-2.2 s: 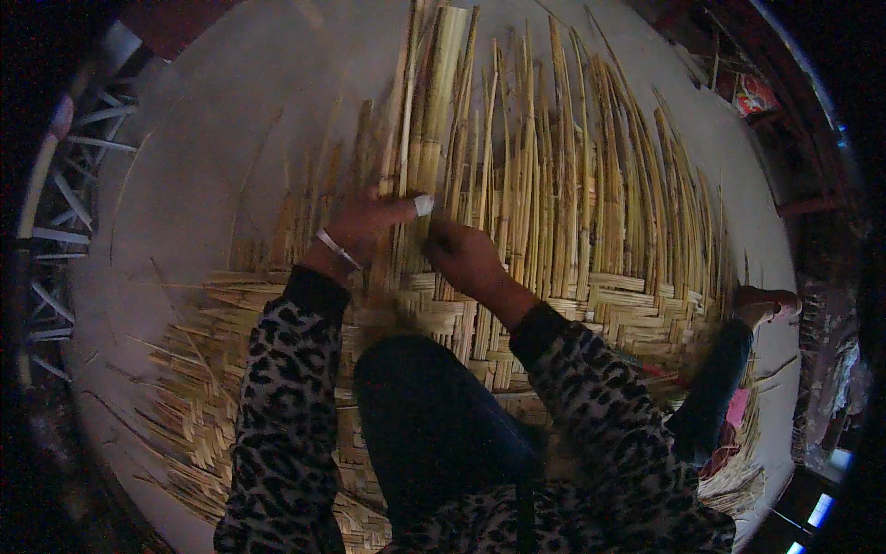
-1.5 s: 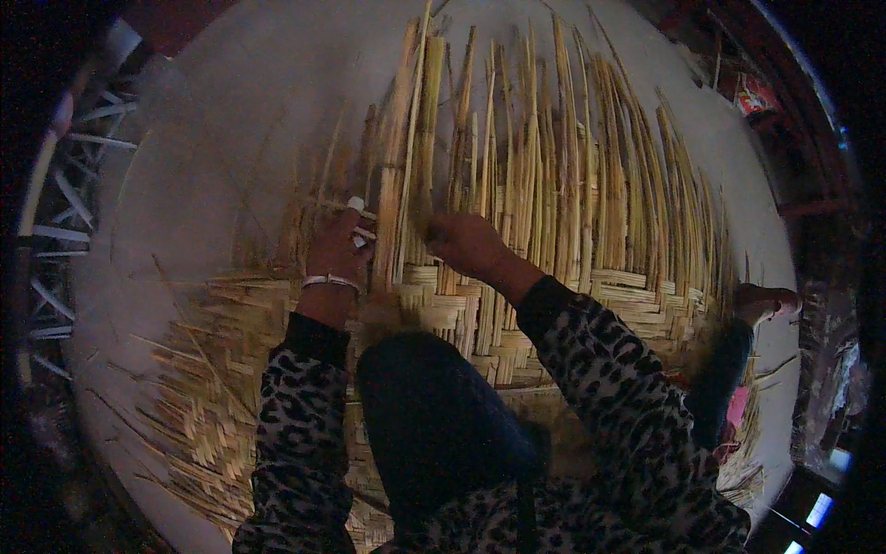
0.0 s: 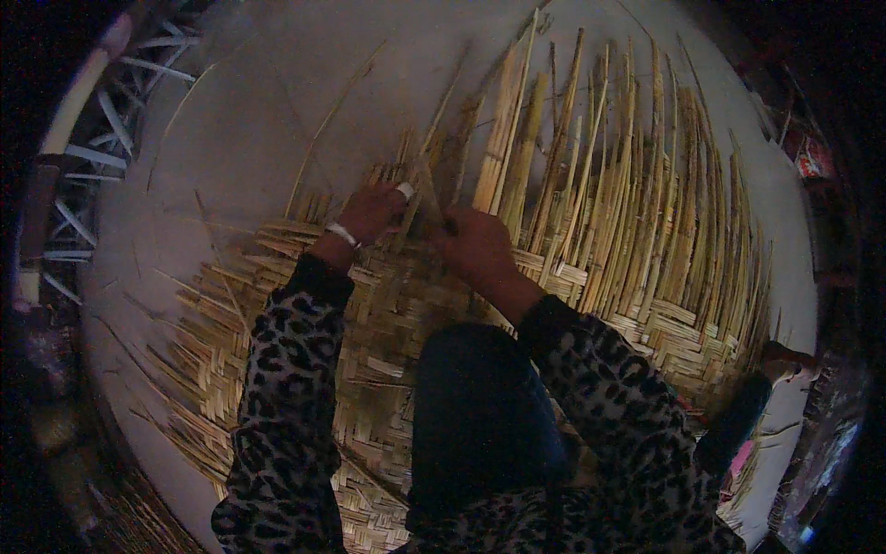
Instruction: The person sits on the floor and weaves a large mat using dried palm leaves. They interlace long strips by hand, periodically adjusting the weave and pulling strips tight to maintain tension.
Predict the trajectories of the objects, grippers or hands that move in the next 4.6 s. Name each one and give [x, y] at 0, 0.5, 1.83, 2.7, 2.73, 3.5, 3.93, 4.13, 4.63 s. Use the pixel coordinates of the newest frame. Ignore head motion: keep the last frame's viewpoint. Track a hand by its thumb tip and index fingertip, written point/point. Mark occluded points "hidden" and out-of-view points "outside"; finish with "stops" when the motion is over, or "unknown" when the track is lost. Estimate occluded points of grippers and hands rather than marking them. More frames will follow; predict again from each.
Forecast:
long narrow tan reed strip: [424, 177] [461, 134] [372, 206] [329, 203] [316, 200] [335, 115] [330, 127] [333, 134] [345, 118]
wide greenish tapered reed strip: [436, 122] [436, 122] [436, 122] [436, 123] [436, 123] [454, 102] [462, 107] [438, 116] [421, 125]
left hand: [409, 217]/[411, 202] [403, 222]/[418, 211] [408, 232]/[415, 213] [408, 233]/[408, 211] [409, 233]/[409, 211] [416, 185]/[418, 180] [422, 179]/[426, 177] [418, 178]/[417, 172] [423, 160]/[414, 157]
right hand: [433, 232]/[443, 226] [442, 225]/[451, 213] [428, 202]/[433, 197] [442, 146]/[454, 142] [443, 146]/[454, 141] [439, 146]/[443, 139] [446, 150]/[443, 138] [436, 154]/[439, 146] [422, 221]/[419, 213]

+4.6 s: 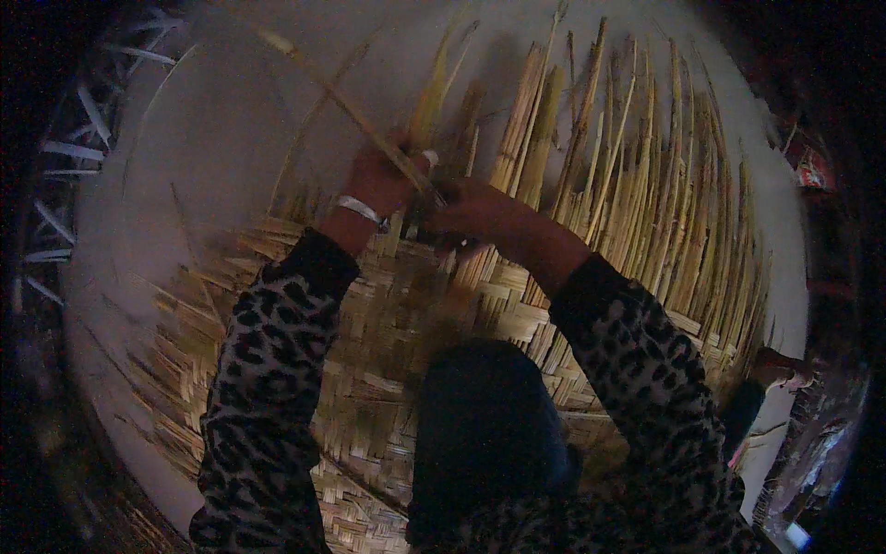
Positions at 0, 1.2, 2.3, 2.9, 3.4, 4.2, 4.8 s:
long narrow tan reed strip: [339, 100] [398, 96] [410, 84] [394, 101] [310, 147] [282, 241] [286, 239]
wide greenish tapered reed strip: [428, 111] [438, 128] [470, 99] [446, 95] [449, 113] [468, 126] [466, 126]
left hand: [426, 150]/[414, 146] [392, 263]/[391, 248] [431, 157]/[444, 141] [436, 147]/[422, 135] [429, 176]/[430, 162] [422, 227]/[417, 205] [411, 227]/[418, 212]
right hand: [427, 222]/[421, 212] [426, 202]/[425, 196] [434, 209]/[422, 206] [444, 175]/[430, 180] [434, 196]/[430, 192] [451, 186]/[447, 176] [444, 181]/[438, 171]

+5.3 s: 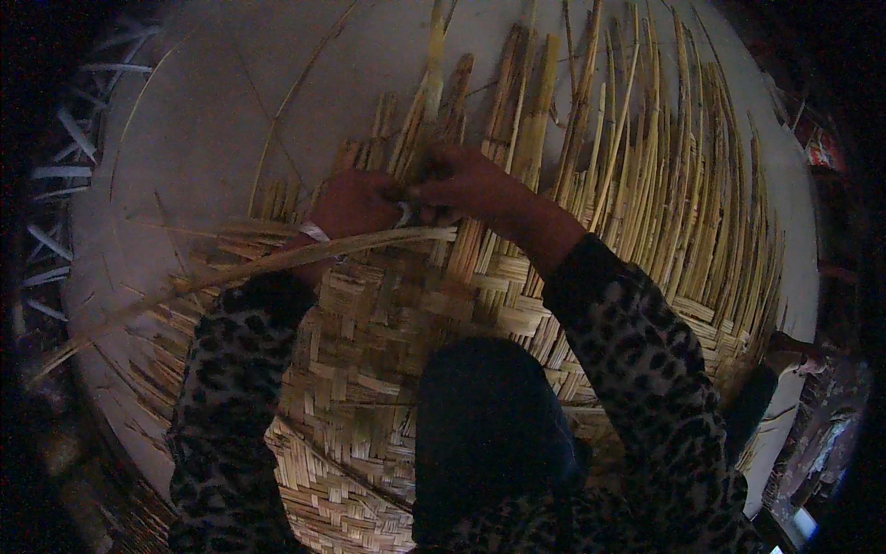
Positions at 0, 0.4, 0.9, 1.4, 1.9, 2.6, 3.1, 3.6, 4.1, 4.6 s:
long narrow tan reed strip: [270, 262] [272, 235] [281, 196] [288, 191] [289, 208] [285, 235] stops
wide greenish tapered reed strip: [431, 104] [419, 108] [424, 109] [427, 99] [437, 106] [407, 147] [405, 163] [422, 146] [422, 142] [415, 149]
left hand: [394, 211]/[397, 196] [395, 210]/[397, 196] [396, 202]/[399, 196] [392, 196]/[404, 191] [405, 203]/[405, 189] [336, 306]/[333, 291] [356, 443]/[347, 421] [362, 441]/[351, 420] [367, 435]/[351, 417] [364, 438]/[352, 427]
right hand: [412, 192]/[413, 180] [405, 195]/[412, 192] [434, 156]/[426, 149] [423, 154]/[423, 150] [421, 164]/[431, 145] [404, 195]/[414, 183] [402, 210]/[401, 181] [407, 205]/[413, 185] [398, 195]/[424, 178] [402, 195]/[410, 176]

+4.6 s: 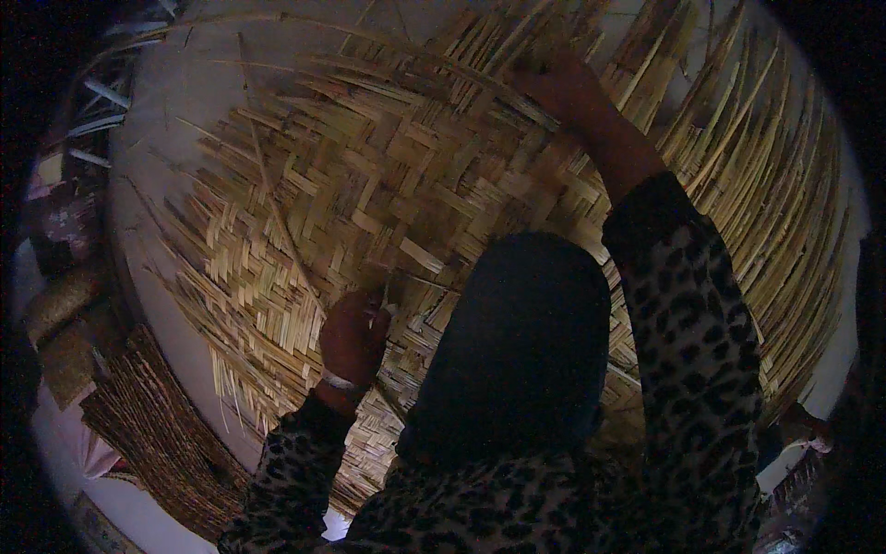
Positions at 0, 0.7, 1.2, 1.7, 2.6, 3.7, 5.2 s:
wide greenish tapered reed strip: [537, 39] [541, 46] hidden hidden hidden [552, 38] [548, 23]
left hand: [384, 314]/[376, 299] [362, 330]/[365, 311] [384, 355]/[369, 317] [378, 340]/[370, 301] [367, 319]/[372, 294] [387, 289]/[385, 285] [389, 288]/[384, 285]
right hand: [512, 74]/[524, 64] [515, 72]/[531, 63] [511, 65]/[531, 53] [509, 61]/[530, 47] [506, 68]/[525, 57] [506, 72]/[524, 76] [526, 49]/[533, 59]

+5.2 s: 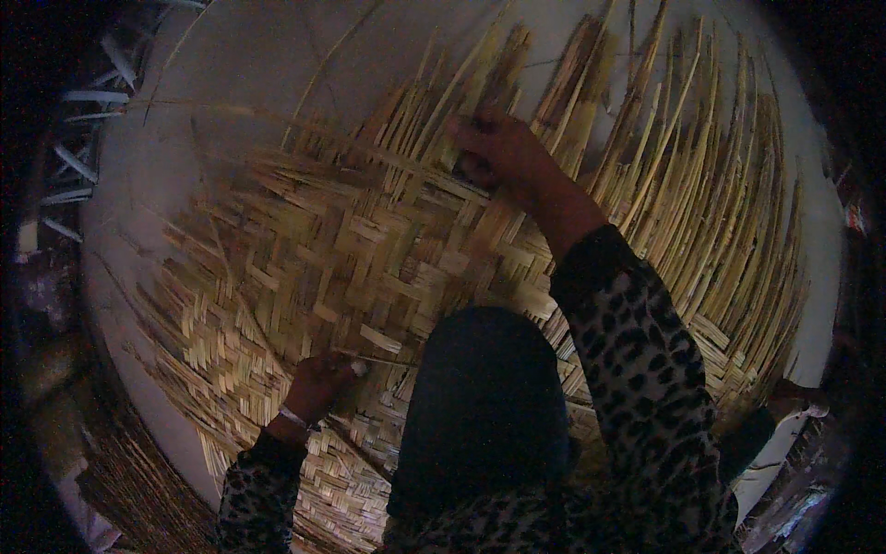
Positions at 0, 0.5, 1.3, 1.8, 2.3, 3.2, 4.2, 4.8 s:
left hand: [356, 368]/[351, 364] [357, 375]/[353, 368] [354, 373]/[350, 372] [348, 315]/[344, 303] [455, 156]/[444, 128] [435, 167]/[443, 154] [407, 150]/[409, 125] [345, 386]/[345, 381]
right hand: [449, 127]/[458, 133] [474, 123]/[461, 122] [470, 128]/[463, 121] [464, 132]/[461, 123] [469, 124]/[467, 122] [462, 128]/[463, 120] [441, 150]/[448, 138] [438, 157]/[451, 145]

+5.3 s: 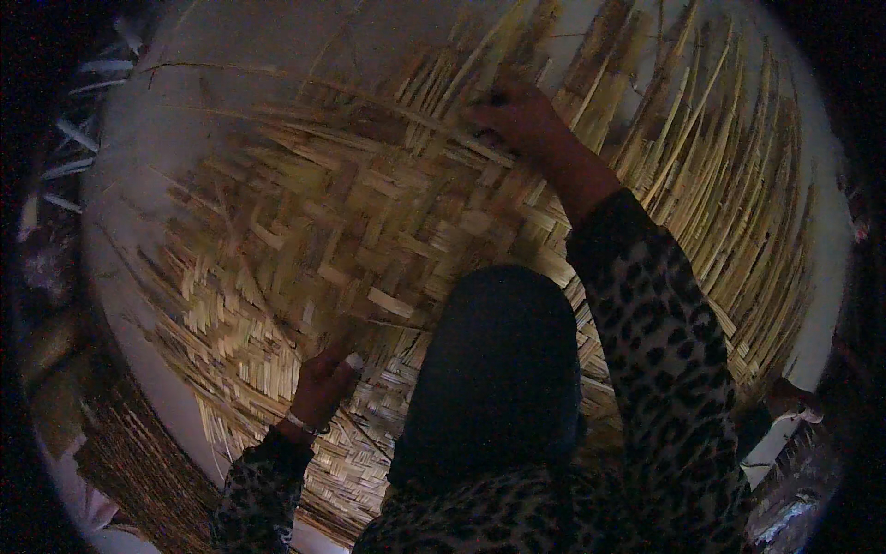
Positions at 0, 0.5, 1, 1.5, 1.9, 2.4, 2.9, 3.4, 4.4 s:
wide greenish tapered reed strip: [487, 66] [484, 69] [482, 78] [486, 76] [480, 81] [480, 84] [476, 90] [484, 81] [476, 90]
left hand: [352, 362]/[357, 353] [364, 348]/[362, 338] [357, 362]/[355, 344] [370, 335]/[365, 330] [350, 375]/[352, 380] [366, 335]/[364, 322] [362, 358]/[358, 361] [369, 340]/[366, 327] [352, 336]/[366, 356]

